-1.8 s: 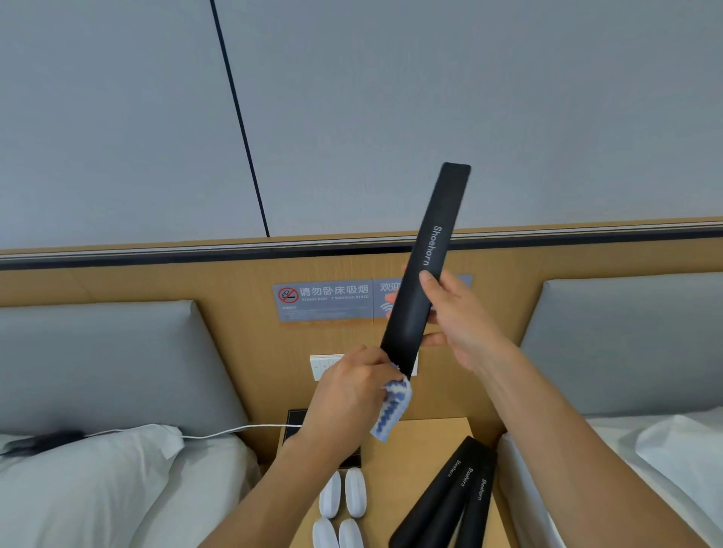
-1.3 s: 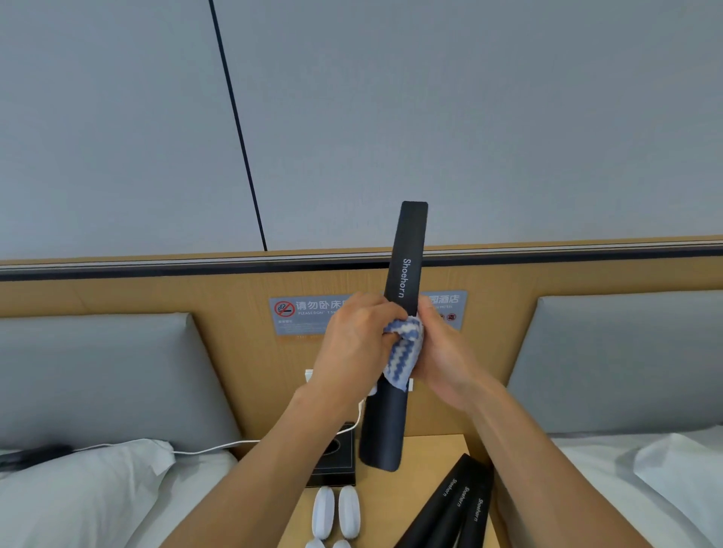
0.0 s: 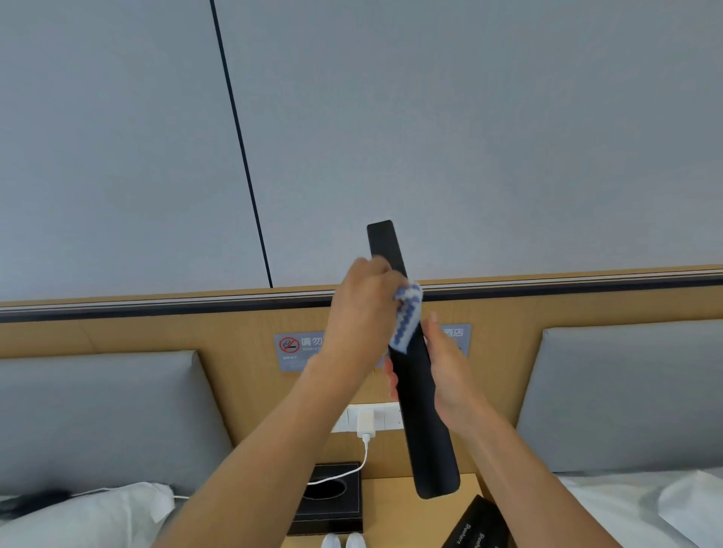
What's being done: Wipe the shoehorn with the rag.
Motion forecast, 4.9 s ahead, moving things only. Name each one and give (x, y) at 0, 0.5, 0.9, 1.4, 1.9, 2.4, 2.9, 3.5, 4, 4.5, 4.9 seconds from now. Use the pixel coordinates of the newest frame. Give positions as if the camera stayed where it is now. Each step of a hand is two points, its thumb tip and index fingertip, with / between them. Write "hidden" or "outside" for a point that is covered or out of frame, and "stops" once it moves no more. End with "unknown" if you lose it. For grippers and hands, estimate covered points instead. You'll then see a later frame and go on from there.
long black shoehorn: (411, 359) (406, 379) (404, 377) (413, 382) (390, 378) (407, 379) (389, 394) (391, 369) (426, 342) (425, 323) (418, 350)
blue and white striped rag: (406, 314) (380, 344) (388, 320) (397, 305) (368, 243) (402, 334) (409, 330) (410, 346) (400, 326) (317, 303) (412, 340)
left hand: (385, 292)/(401, 284) (382, 318)/(387, 303) (376, 306)/(379, 289) (381, 315)/(391, 298) (349, 252)/(363, 234) (391, 337)/(411, 321) (402, 329)/(409, 310) (399, 349)/(405, 335) (389, 353)/(397, 336) (300, 311)/(310, 294) (416, 355)/(422, 334)
right hand: (422, 314)/(382, 346) (400, 355)/(389, 338) (379, 363)/(377, 330) (394, 372)/(383, 332) (374, 363)/(366, 323) (394, 369)/(388, 330) (388, 397)/(378, 369) (406, 367)/(385, 339) (452, 328)/(408, 320) (465, 308)/(428, 300) (442, 332)/(403, 326)

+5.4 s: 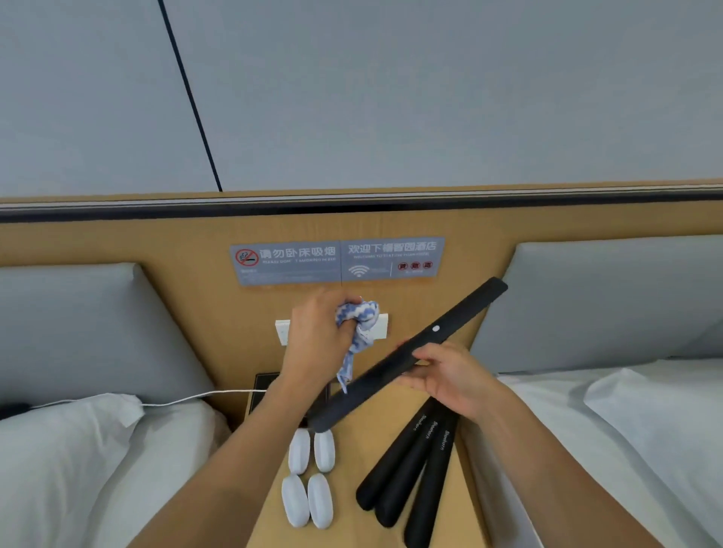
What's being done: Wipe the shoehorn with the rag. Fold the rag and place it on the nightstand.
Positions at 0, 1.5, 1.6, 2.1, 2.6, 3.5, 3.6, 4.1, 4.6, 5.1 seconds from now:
long black shoehorn: (409, 354) (386, 435) stops
blue and white striped rag: (357, 328) (331, 413) (329, 402) (339, 347) (363, 345) (351, 355) (360, 355) (353, 329) (351, 316) (355, 334)
left hand: (345, 318)/(359, 300) (331, 392)/(336, 375) (331, 381)/(331, 365) (286, 299)/(318, 310) (333, 324)/(344, 313) (296, 360)/(296, 346) (285, 359)/(280, 362) (268, 293)/(267, 311) (274, 276)/(271, 292) (344, 299)/(338, 308)
right hand: (409, 355)/(396, 348) (365, 389)/(360, 390) (358, 380)/(347, 372) (337, 329)/(346, 323) (355, 294)/(358, 299) (397, 317)/(398, 322) (399, 313)/(398, 319) (421, 303)/(421, 305) (410, 283)/(410, 288) (360, 295)/(352, 303)

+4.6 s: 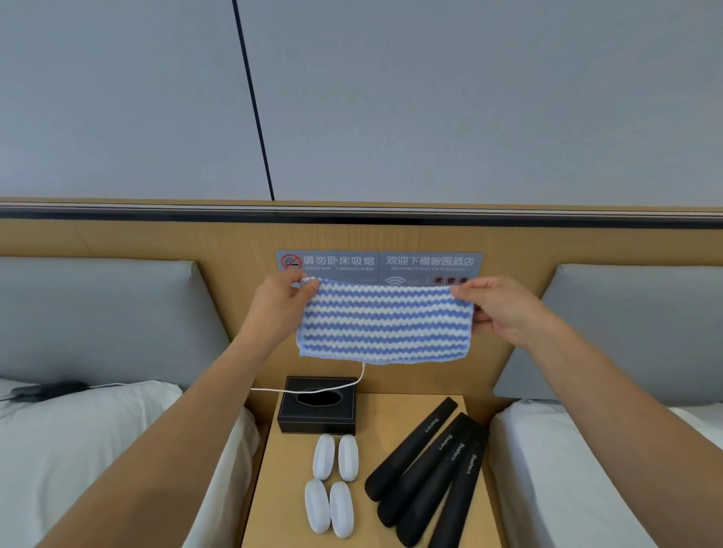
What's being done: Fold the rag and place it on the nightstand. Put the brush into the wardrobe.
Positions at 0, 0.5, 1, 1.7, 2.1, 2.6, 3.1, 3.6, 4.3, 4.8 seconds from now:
blue and white striped rag: (385, 322) (388, 340) (378, 353) (350, 423) (391, 429) (394, 429) (380, 407) stops
white oval brush: (323, 456) (323, 456) (323, 456) (323, 456) (323, 456) (323, 456) (323, 456) (323, 456) (338, 442) (449, 394)
white oval brush: (348, 458) (348, 458) (348, 458) (348, 458) (348, 458) (348, 458) (348, 458) (348, 458) (366, 438) (486, 409)
left hand: (318, 277)/(313, 292) (383, 302)/(377, 311) (353, 332)/(361, 341) (329, 397)/(333, 400) (374, 431)/(369, 423) (371, 431)/(374, 419) (369, 427)/(373, 416) (338, 451)/(335, 435) (340, 442)/(335, 435) (450, 386)/(447, 385)
right hand: (447, 292)/(447, 298) (398, 301)/(390, 308) (383, 321)/(378, 313) (370, 411)/(366, 415) (405, 432)/(403, 419) (409, 443)/(407, 428) (405, 430)/(411, 416) (371, 462)/(365, 456) (365, 439)/(366, 432) (491, 400)/(496, 395)

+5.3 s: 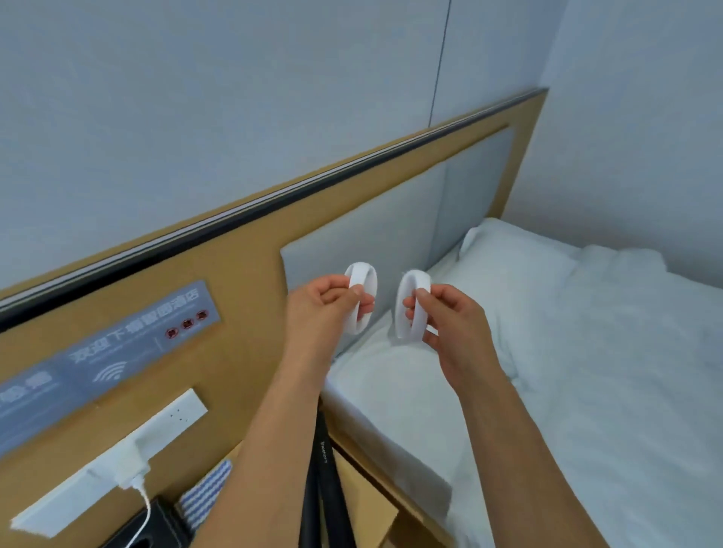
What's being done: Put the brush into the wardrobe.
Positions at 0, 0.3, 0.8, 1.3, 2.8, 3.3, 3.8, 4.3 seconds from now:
white oval brush: (359, 297) (421, 318) outside hidden hidden hidden hidden hidden
white oval brush: (412, 305) (486, 349) outside hidden hidden hidden hidden hidden
left hand: (360, 288)/(363, 286) (425, 312)/(429, 307) outside unknown
right hand: (420, 293)/(414, 293) (500, 339)/(490, 335) outside unknown

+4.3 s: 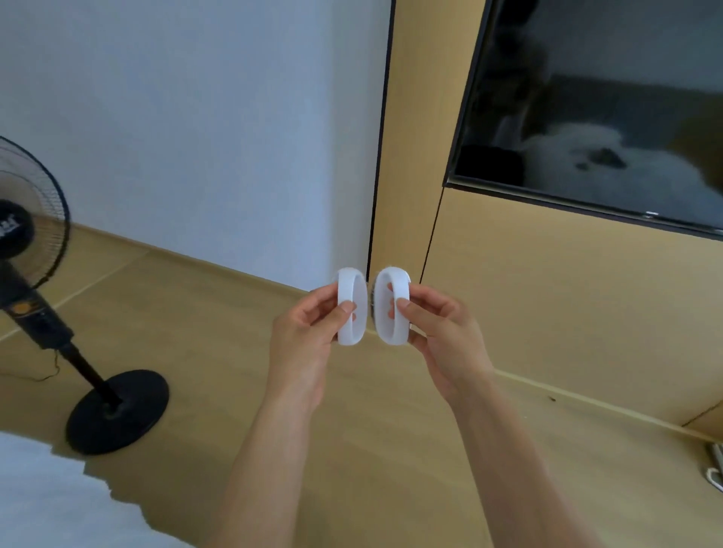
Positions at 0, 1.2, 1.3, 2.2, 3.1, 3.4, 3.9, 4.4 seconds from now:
white oval brush: (352, 306) (228, 159) (212, 154) (112, 110) outside outside outside outside
white oval brush: (392, 305) (243, 164) (229, 156) (126, 112) (14, 95) outside outside outside
left hand: (350, 306)/(350, 282) (228, 161)/(224, 150) (212, 154)/(208, 144) (111, 110)/(106, 102) outside outside outside outside
right hand: (400, 304)/(393, 292) (247, 162)/(242, 157) (232, 155)/(228, 150) (130, 110)/(125, 106) (17, 94)/(10, 90) outside outside outside

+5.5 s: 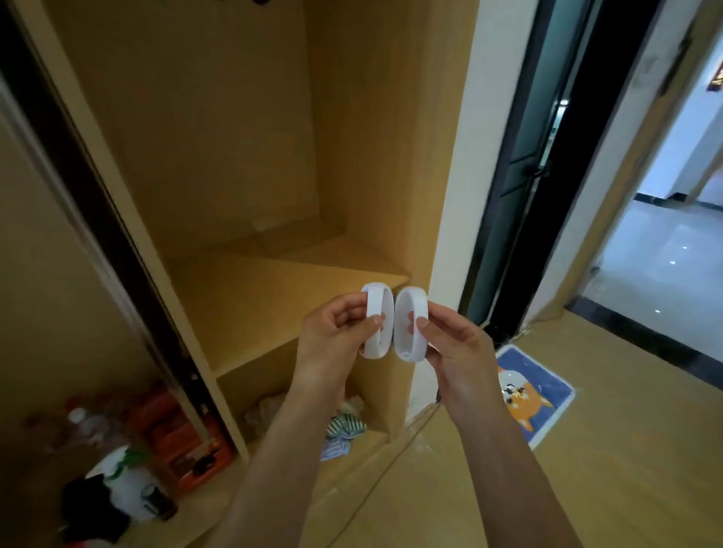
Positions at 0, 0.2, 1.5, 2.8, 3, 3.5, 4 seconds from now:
white oval brush: (377, 320) (375, 250) (290, 185) (285, 211) (286, 211) (281, 204) (281, 204)
white oval brush: (410, 323) (397, 264) (308, 198) (310, 216) stops
left hand: (381, 316)/(377, 295) (374, 259)/(367, 241) (289, 191)/(284, 190) (282, 217)/(282, 221) (282, 211)/(270, 210) (310, 209)/(303, 204) (322, 222)/(311, 201)
right hand: (417, 322)/(417, 304) (402, 260)/(401, 246) (306, 192)/(305, 190) (309, 211)/(308, 208) (310, 206)/(310, 203) (321, 199)/(319, 188) (327, 200)/(324, 185)

